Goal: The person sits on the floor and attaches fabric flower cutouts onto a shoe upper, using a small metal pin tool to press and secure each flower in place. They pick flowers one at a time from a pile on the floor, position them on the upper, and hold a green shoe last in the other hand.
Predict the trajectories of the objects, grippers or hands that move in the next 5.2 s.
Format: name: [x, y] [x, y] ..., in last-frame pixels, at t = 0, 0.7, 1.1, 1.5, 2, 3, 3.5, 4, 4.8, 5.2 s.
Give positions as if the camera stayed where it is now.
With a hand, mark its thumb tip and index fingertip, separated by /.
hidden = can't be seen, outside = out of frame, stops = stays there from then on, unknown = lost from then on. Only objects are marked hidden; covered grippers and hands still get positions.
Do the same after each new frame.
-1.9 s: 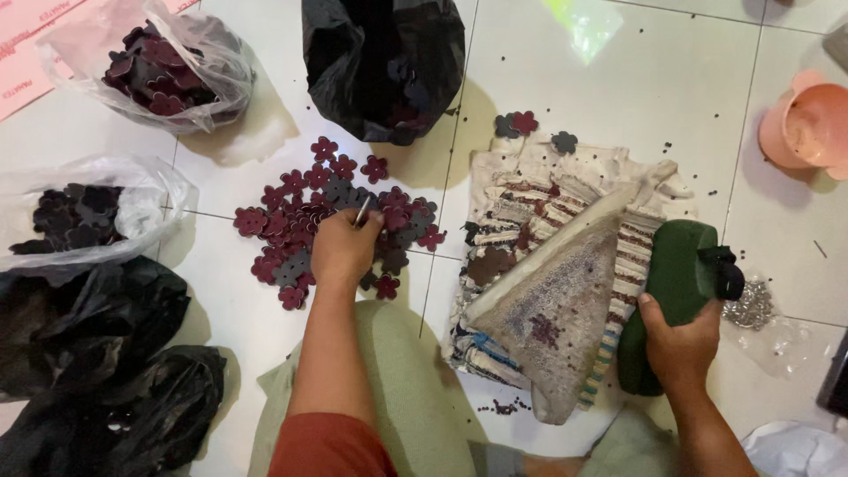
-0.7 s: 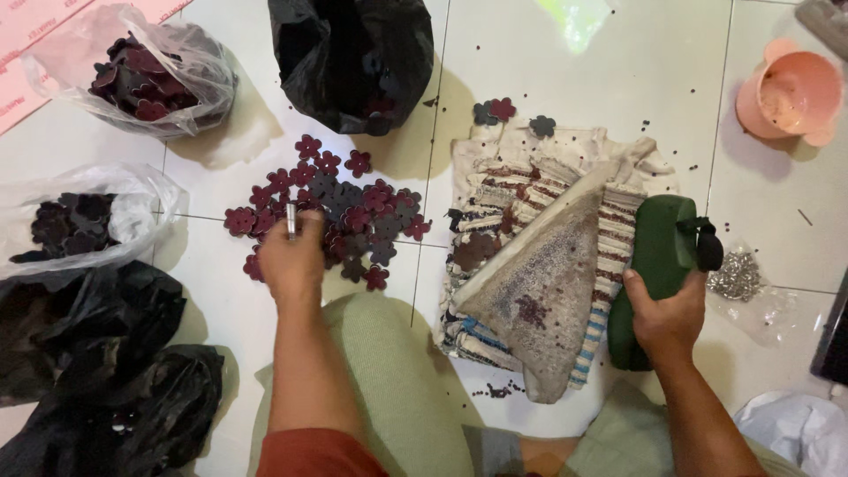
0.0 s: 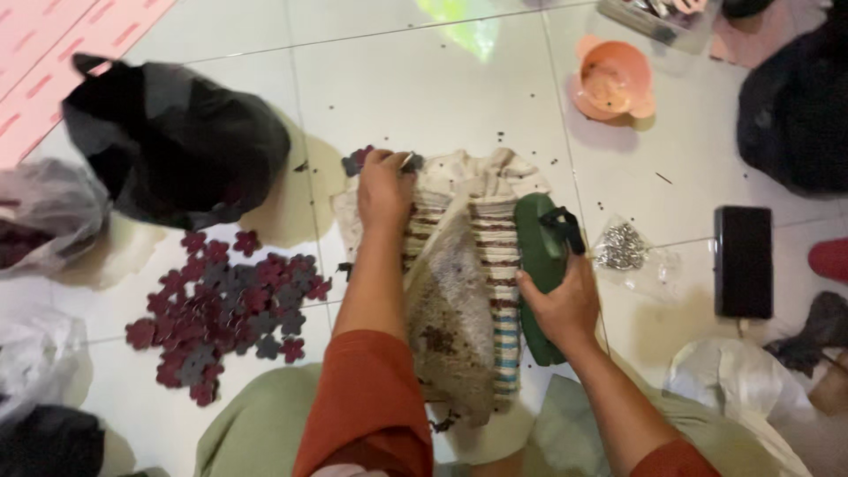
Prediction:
green shoe last: [545, 274] [541, 265] [543, 261] [548, 260] [551, 263] [596, 244] [524, 285] [783, 355] [552, 278] [537, 297]
metal pin tool: [405, 160] [420, 260] [399, 233] [426, 242] [430, 244] [472, 242] hidden hidden hidden hidden
gray and maroon flower cutout: [413, 163] [452, 261] [457, 259] [457, 259] [457, 259] hidden hidden hidden hidden hidden
left hand: [412, 170]/[407, 149] [442, 267]/[432, 265] [411, 240]/[411, 221] [428, 240]/[426, 227] [437, 242]/[438, 228] [474, 252]/[478, 230] [481, 264]/[491, 236] [491, 260]/[501, 229] [493, 262]/[500, 237] [490, 248]/[490, 225]
right hand: [520, 274]/[563, 239] [516, 264]/[563, 233] [519, 261]/[566, 230] [523, 262]/[570, 229] [527, 264]/[574, 229] [572, 267]/[609, 223] [512, 312]/[542, 232] [595, 345]/[657, 249] [539, 305]/[572, 232] [531, 333]/[563, 285]

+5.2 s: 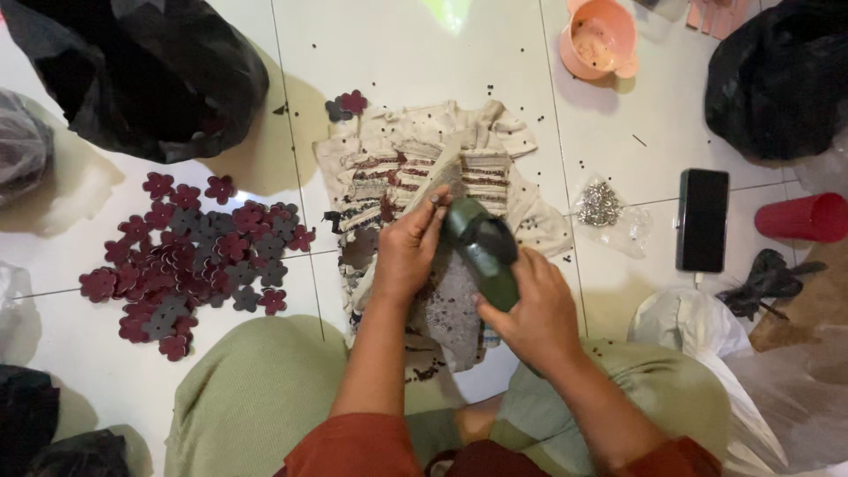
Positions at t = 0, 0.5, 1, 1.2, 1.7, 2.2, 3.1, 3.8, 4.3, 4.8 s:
green shoe last: [486, 262] [521, 262] [528, 247] [522, 249] [514, 250] [508, 242] [469, 242] [498, 242] stops
metal pin tool: hidden [419, 209] [264, 217] [334, 155] [325, 97] [418, 218] [374, 178] [386, 193] [391, 193] [394, 197]
maroon flower cutout: [354, 102] [354, 102] [354, 102] [354, 102] [394, 160] [424, 203] [417, 205] stops
gray and maroon flower cutout: [338, 109] [338, 109] [338, 109] [338, 109] [376, 156] [406, 192] hidden [402, 260] stops
left hand: [441, 215]/[442, 191] [427, 225]/[419, 201] [292, 226]/[276, 227] [342, 157]/[323, 148] [336, 100]/[327, 104] [417, 225]/[418, 212] [389, 183]/[378, 175] [390, 193]/[396, 179] [397, 195]/[402, 185] [404, 198]/[407, 188]
right hand: [480, 298]/[511, 250] [506, 268]/[524, 236] [512, 240]/[532, 216] [506, 240]/[528, 215] [497, 246]/[524, 221] [491, 241]/[519, 211] [467, 281]/[495, 226] [487, 249]/[505, 212] [486, 252]/[504, 215] [483, 254]/[504, 219]

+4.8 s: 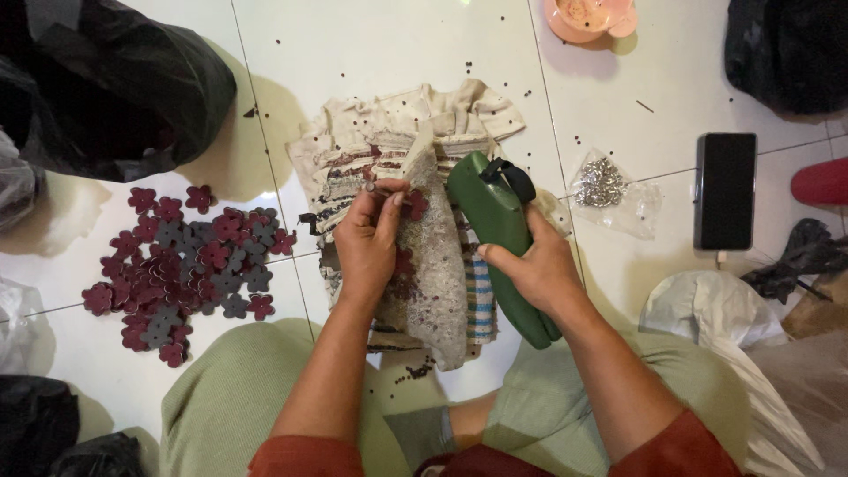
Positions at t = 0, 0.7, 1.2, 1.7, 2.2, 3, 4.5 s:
green shoe last: [502, 241] [503, 242] [689, 310] [484, 238] [480, 239] [516, 235] [529, 227]
metal pin tool: [388, 196] [411, 204] [429, 183] hidden hidden hidden [292, 204]
left hand: [398, 197]/[402, 186] [415, 208]/[418, 196] [428, 208]/[433, 195] [434, 209]/[438, 180] [441, 209]/[446, 189] [444, 210]/[446, 187] [312, 224]/[292, 209]
right hand: [485, 251]/[507, 211] [487, 252]/[511, 215] [492, 282]/[531, 209] [473, 270]/[504, 181] [478, 268]/[503, 187] [467, 282]/[491, 208] [514, 229]/[533, 191]

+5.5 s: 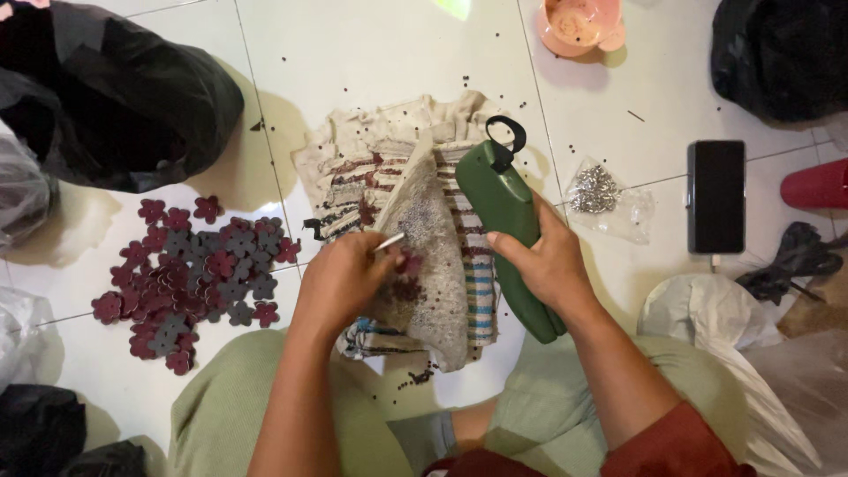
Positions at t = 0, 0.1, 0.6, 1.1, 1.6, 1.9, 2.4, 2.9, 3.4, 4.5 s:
green shoe last: [509, 233] [508, 233] [506, 234] [507, 236] [505, 238] [505, 238] [742, 233] [500, 210] [497, 225] [503, 242]
metal pin tool: [390, 242] [395, 216] [366, 195] [389, 199] [401, 198] [407, 196] [433, 193] hidden hidden hidden
gray and maroon flower cutout: [409, 265] [411, 237] [420, 210] [420, 210] [420, 210] [420, 210] hidden hidden hidden hidden
left hand: [396, 258]/[389, 254] [404, 231]/[395, 228] [372, 194]/[373, 183] [392, 202]/[391, 194] [413, 209]/[414, 199] [417, 207]/[418, 197] [430, 207]/[426, 189] [435, 206]/[436, 185] [438, 211]/[440, 193] [437, 205]/[433, 183]
right hand: [494, 237]/[516, 185] [493, 238]/[516, 187] [492, 240]/[517, 187] [491, 242]/[519, 189] [491, 243]/[521, 189] [490, 247]/[521, 187] [523, 283]/[551, 208] [492, 259]/[509, 181] [496, 256]/[524, 178] [489, 258]/[517, 205]

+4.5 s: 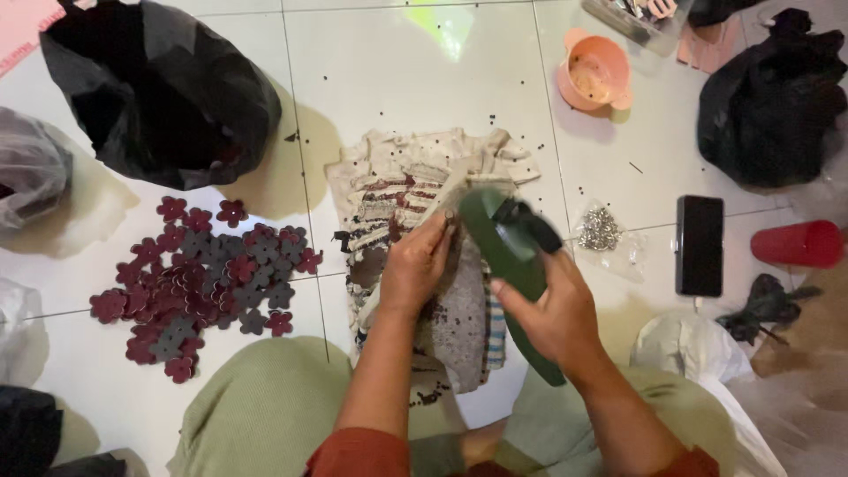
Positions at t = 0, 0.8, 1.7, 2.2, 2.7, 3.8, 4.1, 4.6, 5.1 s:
green shoe last: [513, 274] [540, 261] [524, 241] [522, 244] [521, 249] [519, 250] stops
metal pin tool: hidden [447, 226] [240, 255] [376, 235] [376, 253] stops
handful of flower cutouts: hidden hidden hidden hidden hidden [178, 112] [95, 84] [378, 172] [373, 202]
left hand: [449, 233]/[448, 212] [448, 237]/[438, 218] [262, 259]/[255, 261] [383, 247]/[369, 232] [220, 128]/[178, 88] [190, 123]/[171, 104] [103, 91]/[101, 74] [381, 184]/[378, 161] [319, 205]/[308, 176]
right hand: [500, 288]/[528, 241] [529, 263]/[545, 239] [509, 238]/[533, 212] [507, 242]/[530, 214] [505, 244]/[524, 217] [504, 248]/[529, 215] [501, 246]/[528, 214] stops

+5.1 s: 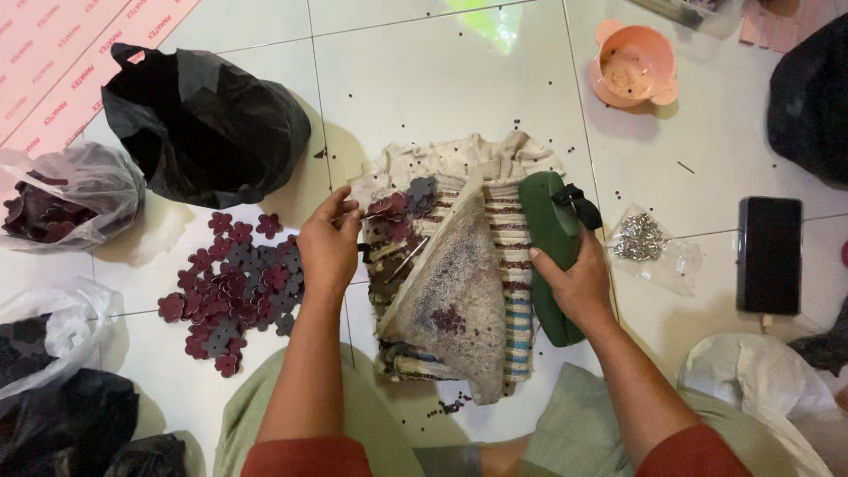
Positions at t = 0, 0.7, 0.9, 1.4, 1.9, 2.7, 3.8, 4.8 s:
green shoe last: [553, 254] [551, 254] [550, 255] [555, 247] [555, 247] [546, 257] [546, 260] [518, 289]
metal pin tool: [408, 258] [408, 258] [408, 258] [408, 258] [408, 258] [407, 229] [439, 251] hidden
maroon flower cutout: hidden [453, 235] [463, 250] [462, 256] [465, 253] [465, 253] [465, 253] hidden
left hand: [356, 212]/[346, 185] [435, 243]/[432, 217] [457, 272]/[447, 237] [450, 271]/[455, 243] [369, 262]/[365, 253] [418, 239]/[417, 230] [451, 255]/[452, 245] [479, 258]/[484, 235]
right hand: [534, 253]/[568, 220] [529, 256]/[570, 216] [525, 252]/[582, 219] [484, 277]/[475, 248] [506, 261]/[513, 230] [526, 275]/[574, 234] [522, 282]/[574, 236] [510, 312]/[542, 232]

